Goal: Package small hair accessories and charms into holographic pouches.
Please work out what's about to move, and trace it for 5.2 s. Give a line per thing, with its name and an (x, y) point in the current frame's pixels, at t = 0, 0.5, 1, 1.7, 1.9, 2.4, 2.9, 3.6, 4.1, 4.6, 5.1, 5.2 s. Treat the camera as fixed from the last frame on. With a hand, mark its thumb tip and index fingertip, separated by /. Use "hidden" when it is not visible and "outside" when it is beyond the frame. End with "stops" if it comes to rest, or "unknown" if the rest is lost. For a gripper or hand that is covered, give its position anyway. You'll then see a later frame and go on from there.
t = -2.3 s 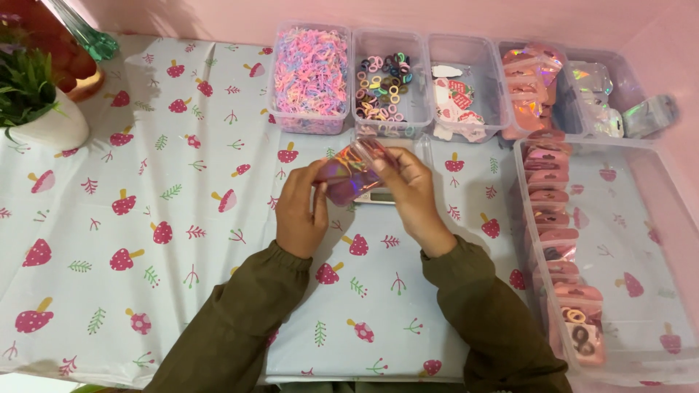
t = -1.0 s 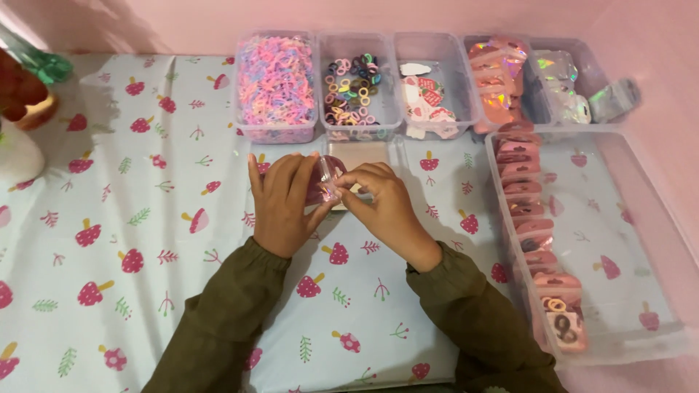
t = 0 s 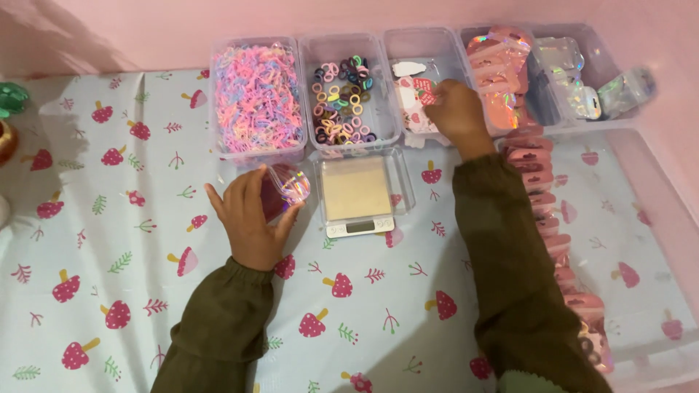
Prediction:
pink holographic pouch: (283, 191) (291, 194) (292, 197) (295, 202) (292, 203) (302, 206) (307, 205) (267, 181) (269, 180) (271, 183) stops
white card with pink print: hidden (417, 102) (432, 85) (329, 187) (325, 191) (304, 208) hidden hidden hidden hidden hidden hidden
bunch of small hair ties: hidden hidden hidden hidden hidden hidden hidden hidden hidden (350, 90) (349, 102) (345, 108)
left hand: (300, 201)/(261, 170) (309, 206)/(273, 171) (309, 207)/(274, 171) (314, 215)/(285, 181) (312, 213)/(280, 179) (319, 215)/(292, 183) (323, 213)/(294, 184) (284, 191)/(250, 165) (286, 192)/(252, 164) (287, 195)/(254, 167) stops
right hand: (426, 110)/(434, 96) (433, 102)/(432, 91) (447, 89)/(445, 94) (346, 189)/(339, 189) (344, 189)/(340, 191) (327, 200)/(315, 187) (323, 219)/(306, 202) (367, 130)/(366, 118) (330, 126)/(322, 115) (358, 100)/(347, 79) (335, 80)/(339, 83) (333, 87)/(330, 90)

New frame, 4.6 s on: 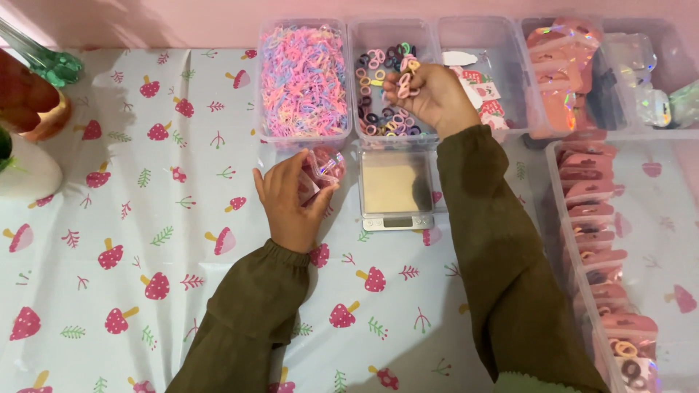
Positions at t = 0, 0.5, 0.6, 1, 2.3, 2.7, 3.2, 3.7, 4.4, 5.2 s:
pink holographic pouch: (321, 172) (324, 176) (325, 177) (329, 178) (334, 183) (334, 183) (339, 182) stops
bunch of small hair ties: (406, 81) (407, 94) (403, 100) (370, 157) (375, 160) (373, 167) (384, 151) (376, 155) (357, 173) (346, 171)
left hand: (335, 185)/(306, 155) (338, 189)/(309, 158) (338, 189)/(310, 159) (346, 193)/(316, 156) (350, 199)/(321, 162) (350, 199)/(320, 161) (349, 197)/(322, 164) (359, 206)/(334, 169) (353, 202)/(328, 167) (354, 203)/(326, 165)
right hand: (415, 92)/(403, 69) (396, 69)/(399, 73) (394, 77)/(389, 79) (351, 164)/(347, 161) (357, 165)/(349, 156) (350, 173)/(338, 153) (364, 157)/(357, 141) (352, 147)/(349, 147) (354, 157)/(355, 165) (346, 164)/(340, 158)

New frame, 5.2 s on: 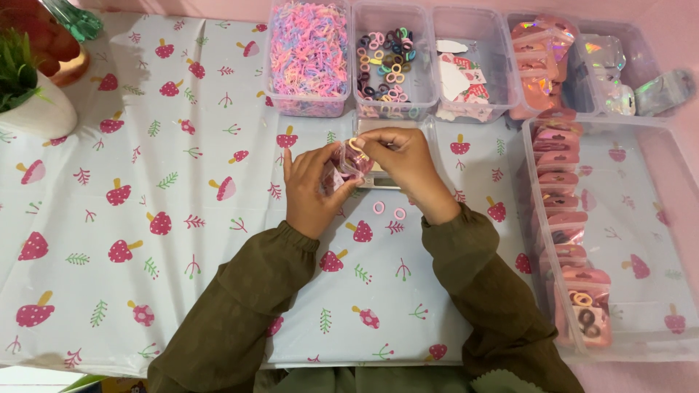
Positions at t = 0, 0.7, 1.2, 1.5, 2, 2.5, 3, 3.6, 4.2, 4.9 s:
bunch of small hair ties: (357, 147) (367, 157) (370, 161) (369, 163) (365, 169) (343, 158) (339, 159) (337, 157) (340, 162) (342, 178)
small pink hair tie: (400, 214) (400, 214) (400, 214) (400, 214) (400, 214) (400, 214) (399, 212) (381, 206) hidden hidden
left hand: (361, 182)/(337, 144) (359, 180)/(339, 147) (365, 186)/(345, 150) (367, 189)/(349, 153) (368, 188)/(349, 151) (355, 177)/(325, 139) (353, 173)/(321, 137) (341, 168)/(324, 139) (358, 177)/(321, 135) (367, 187)/(341, 146)
right hand: (358, 141)/(353, 135) (382, 143)/(369, 131) (392, 144)/(375, 114) (379, 146)/(365, 114) (372, 142)/(355, 105) (411, 127)/(397, 115) (405, 219)/(403, 209) (385, 208)/(379, 200) (370, 209)/(372, 206) (367, 157)/(365, 155)

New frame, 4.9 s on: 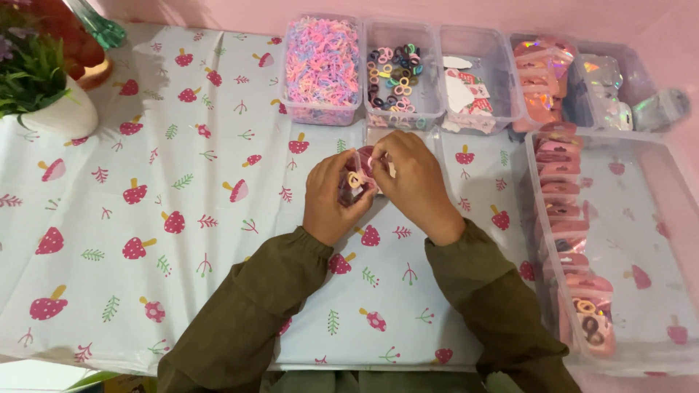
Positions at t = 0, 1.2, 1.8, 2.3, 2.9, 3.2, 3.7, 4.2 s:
pink holographic pouch: (358, 176) (357, 158) (365, 165) (365, 167) (365, 165) (366, 163) (357, 182) (358, 188)
bunch of small hair ties: (353, 181) (350, 170) (354, 174) (354, 177) (363, 174) (368, 176) (360, 190) (360, 195)
left hand: (376, 191)/(353, 151) (365, 182)/(339, 144) (363, 184)/(346, 151) (366, 182)/(348, 154) (370, 183)/(346, 156) (363, 175)/(347, 157) (349, 170)/(347, 164) (352, 171)/(351, 168)
right hand: (377, 161)/(376, 159) (371, 166)/(368, 162) (366, 186)/(361, 177) (365, 183)/(359, 170) (381, 159)/(377, 147) (375, 154)/(379, 126) (361, 174)/(364, 141) (360, 169)/(363, 145)

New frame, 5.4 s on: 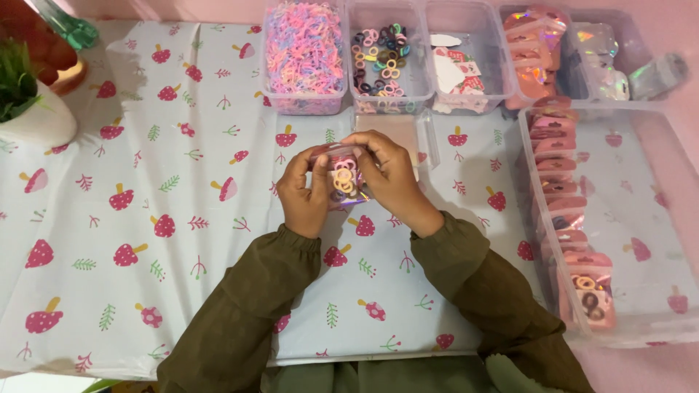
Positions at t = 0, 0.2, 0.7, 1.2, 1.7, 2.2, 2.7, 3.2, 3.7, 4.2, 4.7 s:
pink holographic pouch: (343, 176) (350, 175) (484, 177) (667, 285) (625, 281) (625, 278) hidden hidden hidden hidden (611, 317)
bunch of small hair ties: (343, 179) (350, 180) (494, 194) (677, 303) (655, 294) (637, 287) hidden hidden hidden hidden (608, 324)
pink holographic pouch: hidden hidden hidden hidden hidden hidden hidden (542, 52) (533, 48) (493, 11) (326, 158)
left hand: (322, 155)/(325, 147) (325, 156)/(329, 147) (324, 148)/(331, 146) (321, 139)/(327, 142) (330, 158)/(309, 135) (332, 159)/(311, 138) (331, 162)/(310, 139) (313, 171)/(302, 154) (311, 169)/(299, 151) (308, 166)/(302, 149) (348, 177)/(301, 130)
right hand: (356, 147)/(342, 140) (360, 148)/(349, 135) (493, 151)/(494, 130) (679, 271)/(665, 242) (608, 288)/(636, 228) (616, 285)/(640, 228) (612, 192)/(659, 149) (541, 64)/(548, 57) (551, 67)/(550, 57) (524, 5)/outside (347, 164)/(347, 156)

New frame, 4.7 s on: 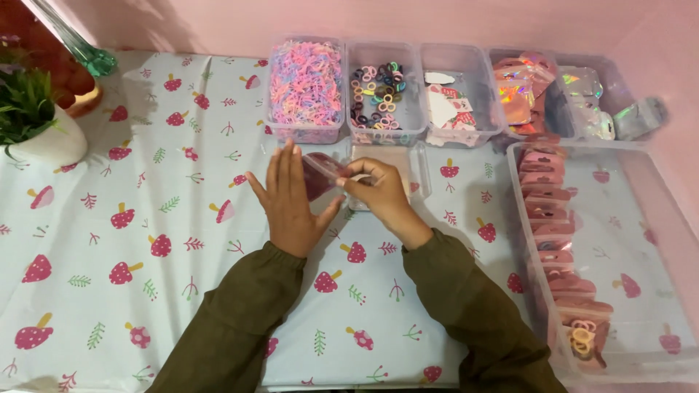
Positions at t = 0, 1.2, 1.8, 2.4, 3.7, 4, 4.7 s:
pink holographic pouch: (321, 176) (340, 152) (326, 165) (322, 161) (347, 187) (345, 188) (347, 179)
white thank-you card: hidden hidden (456, 115) (455, 120) (368, 182) (360, 179) (351, 176)
left hand: (341, 194)/(298, 149) (350, 167)/(328, 133) (341, 179)/(311, 139) (339, 174)/(307, 134) (359, 203)/(346, 163) (358, 198)/(342, 160) (355, 187)/(339, 154)
right hand: (341, 182)/(341, 174) (418, 139)/(413, 136) (477, 102)/(475, 97) (454, 102)/(456, 97) (365, 176)/(363, 153) (371, 172)/(383, 139) (367, 175)/(372, 150)

